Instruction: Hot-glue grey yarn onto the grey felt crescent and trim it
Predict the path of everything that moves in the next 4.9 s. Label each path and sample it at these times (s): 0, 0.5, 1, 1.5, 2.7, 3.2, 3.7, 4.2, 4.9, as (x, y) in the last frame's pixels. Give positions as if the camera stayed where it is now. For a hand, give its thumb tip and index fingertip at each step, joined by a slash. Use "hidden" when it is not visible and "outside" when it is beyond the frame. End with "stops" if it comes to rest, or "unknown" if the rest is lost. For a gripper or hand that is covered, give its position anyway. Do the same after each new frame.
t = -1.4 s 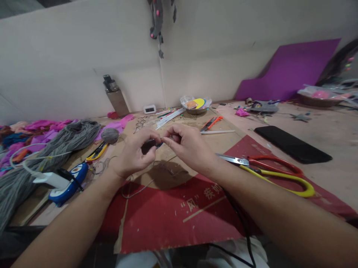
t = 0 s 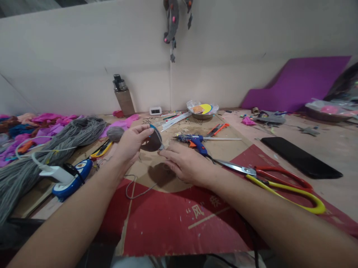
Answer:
grey yarn-wrapped felt crescent: (153, 140) (143, 121) (148, 133) (149, 131) stops
blue hot glue gun: (194, 141) (193, 141) (197, 121) (184, 122) (184, 124) (183, 125) (183, 124) (184, 124) (191, 131)
left hand: (157, 129)/(156, 131) (141, 119)/(144, 116) (150, 123)/(151, 122) (153, 124)/(153, 123) stops
right hand: (165, 162)/(161, 159) (192, 142)/(199, 143) (194, 134)/(192, 131) (178, 138)/(177, 135) (179, 139)/(179, 135) (177, 139)/(178, 134) (178, 139)/(178, 134) (178, 138)/(178, 134) (189, 140)/(195, 139)

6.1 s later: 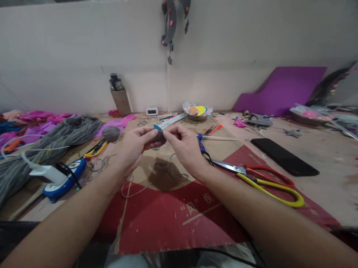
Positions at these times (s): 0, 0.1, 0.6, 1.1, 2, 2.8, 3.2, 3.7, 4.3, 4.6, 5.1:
grey yarn-wrapped felt crescent: (159, 136) (160, 136) (161, 137) (161, 137) (161, 141) (161, 140) (161, 138) (157, 136) (153, 130) (149, 128) (147, 129)
left hand: (160, 131)/(159, 130) (160, 131)/(158, 131) (160, 131)/(157, 132) (160, 131)/(160, 132) (163, 134)/(161, 136) (162, 133)/(164, 135) (162, 132)/(163, 136) (159, 128)/(157, 131) (152, 124)/(152, 126) (147, 123)/(148, 122) (148, 123)/(147, 123)
right hand: (164, 133)/(166, 137) (165, 133)/(168, 138) (165, 131)/(166, 132) (165, 132)/(163, 131) (165, 135)/(165, 138) (166, 140)/(172, 140) (165, 143)/(172, 143) (167, 138)/(168, 144) (166, 141)/(167, 147) (254, 135)/(270, 130) (267, 155)/(283, 156)

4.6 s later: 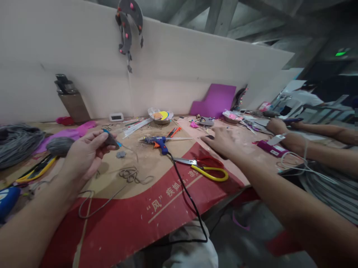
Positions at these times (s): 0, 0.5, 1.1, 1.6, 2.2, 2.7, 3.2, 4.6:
grey yarn-wrapped felt crescent: (110, 140) (108, 141) (108, 140) (105, 139) (106, 139) (104, 139) (103, 138) (102, 140)
left hand: (108, 134)/(108, 134) (108, 135)/(108, 135) (105, 136)/(105, 135) (104, 135)/(103, 133) (104, 133)/(102, 132) (103, 132)/(101, 132) (101, 131)/(100, 131) (100, 133)/(101, 134)
right hand: (200, 136)/(209, 132) (210, 150)/(220, 149) (218, 150)/(217, 147) (218, 146)/(221, 148) (220, 149)/(221, 148) (219, 137)/(222, 146) (219, 141)/(220, 140) (205, 146)/(218, 143)

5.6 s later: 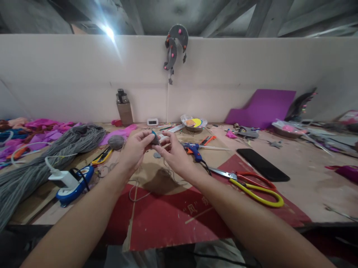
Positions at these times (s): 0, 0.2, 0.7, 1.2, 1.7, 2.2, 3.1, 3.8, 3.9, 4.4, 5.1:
grey yarn-wrapped felt crescent: (155, 139) (156, 140) (158, 146) (161, 145) (165, 142) (164, 152) (160, 157) (148, 150) (145, 149) (140, 147) (141, 148)
left hand: (157, 134)/(156, 136) (158, 135)/(157, 137) (159, 137)/(158, 137) (162, 138)/(157, 137) (170, 145)/(162, 136) (165, 140)/(164, 137) (161, 138)/(158, 141) (147, 131)/(145, 133) (143, 129)/(140, 131) (138, 129)/(137, 131) (140, 129)/(137, 131)
right hand: (153, 146)/(159, 134) (159, 148)/(161, 137) (168, 143)/(165, 143) (165, 143)/(163, 141) (168, 142)/(163, 139) (168, 144)/(161, 139) (166, 145)/(159, 141) (165, 147)/(163, 147) (166, 145)/(165, 147) (171, 141)/(174, 143) (172, 143)/(177, 144)

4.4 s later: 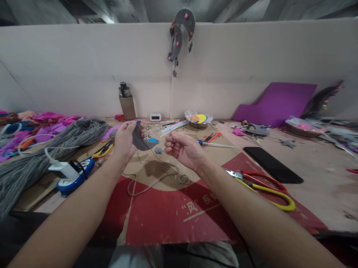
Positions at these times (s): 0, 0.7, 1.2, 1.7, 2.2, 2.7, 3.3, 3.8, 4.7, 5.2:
grey yarn-wrapped felt crescent: (139, 141) (140, 142) (143, 143) (144, 144) (143, 144) (145, 144) (152, 143) (152, 148) (156, 155) (144, 144)
left hand: (137, 122)/(136, 124) (140, 123)/(137, 124) (143, 123)/(140, 125) (144, 125)/(142, 126) (144, 125)/(141, 126) (145, 126)/(143, 126) (154, 134)/(155, 134) (153, 130)/(150, 131) (159, 133)/(156, 135) (143, 125)/(142, 126)
right hand: (171, 135)/(175, 137) (171, 137)/(177, 138) (169, 139)/(174, 142) (173, 149)/(177, 141) (168, 140)/(172, 139) (167, 138)/(173, 148) (152, 150)/(157, 143) (158, 144)/(159, 143) (168, 136)/(169, 140) (177, 133)/(177, 143)

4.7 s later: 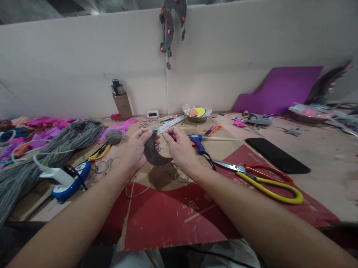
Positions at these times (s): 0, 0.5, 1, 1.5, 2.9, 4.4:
grey yarn-wrapped felt crescent: (152, 154) (139, 144) (142, 146) (142, 147) stops
blue hot glue gun: (196, 141) (194, 140) (192, 138) (179, 118) (168, 129) (168, 129)
grey yarn strand: (175, 172) (176, 172) (169, 170) stops
left hand: (154, 131)/(151, 133) (137, 123)/(135, 125) (139, 125)/(137, 126) (142, 127)/(140, 130) (144, 130)/(142, 129) (145, 129)/(142, 128)
right hand: (164, 134)/(165, 138) (173, 130)/(174, 140) (192, 143)/(192, 144) (178, 136)/(180, 125) (173, 144)/(169, 138) (173, 144)/(168, 138)

